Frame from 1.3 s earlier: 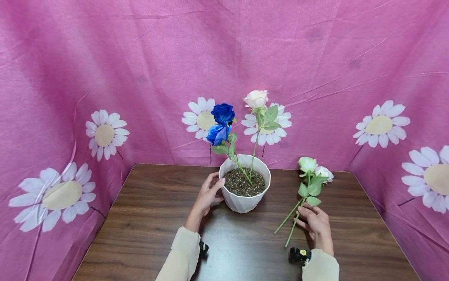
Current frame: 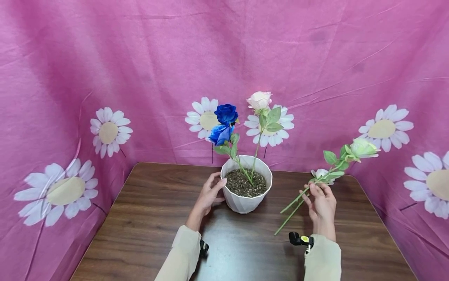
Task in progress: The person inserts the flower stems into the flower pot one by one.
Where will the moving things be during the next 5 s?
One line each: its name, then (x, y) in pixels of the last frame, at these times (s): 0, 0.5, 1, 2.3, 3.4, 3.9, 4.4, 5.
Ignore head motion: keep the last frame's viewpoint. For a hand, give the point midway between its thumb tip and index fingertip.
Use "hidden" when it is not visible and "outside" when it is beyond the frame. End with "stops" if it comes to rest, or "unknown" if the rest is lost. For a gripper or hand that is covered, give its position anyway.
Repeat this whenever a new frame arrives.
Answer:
pale green rose: (333, 172) (339, 162) (341, 149) (291, 136) (262, 135) (258, 137) (254, 138) (248, 140)
right hand: (319, 184) (323, 174) (321, 162) (276, 156) (257, 157) (253, 160) (250, 163) (248, 166)

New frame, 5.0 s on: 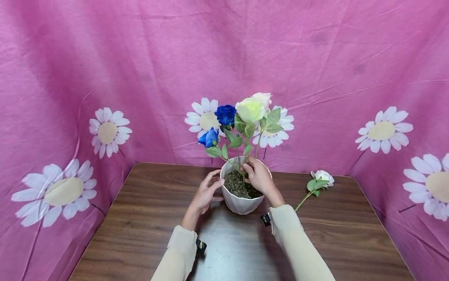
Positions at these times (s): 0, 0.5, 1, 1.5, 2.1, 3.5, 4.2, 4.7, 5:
white rose: (309, 195) (309, 195) (309, 195) (309, 195) (309, 195) (308, 197) (313, 197) (319, 196) (325, 193)
right hand: (248, 167) (248, 168) (261, 165) (290, 169) (310, 187) (307, 206) (308, 208) (315, 202) (321, 197)

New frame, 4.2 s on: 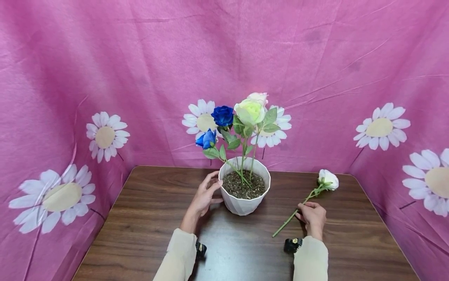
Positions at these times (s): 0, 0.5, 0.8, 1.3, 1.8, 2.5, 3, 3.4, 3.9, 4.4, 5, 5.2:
white rose: (310, 196) (316, 195) (321, 192) (319, 186) (322, 180) (323, 173) (321, 164) (317, 157) (300, 150) (279, 145) (265, 144) (262, 145)
right hand: (308, 207) (315, 201) (321, 196) (317, 190) (317, 183) (321, 175) (321, 166) (314, 160) (295, 157) (278, 157) (265, 160) (262, 162)

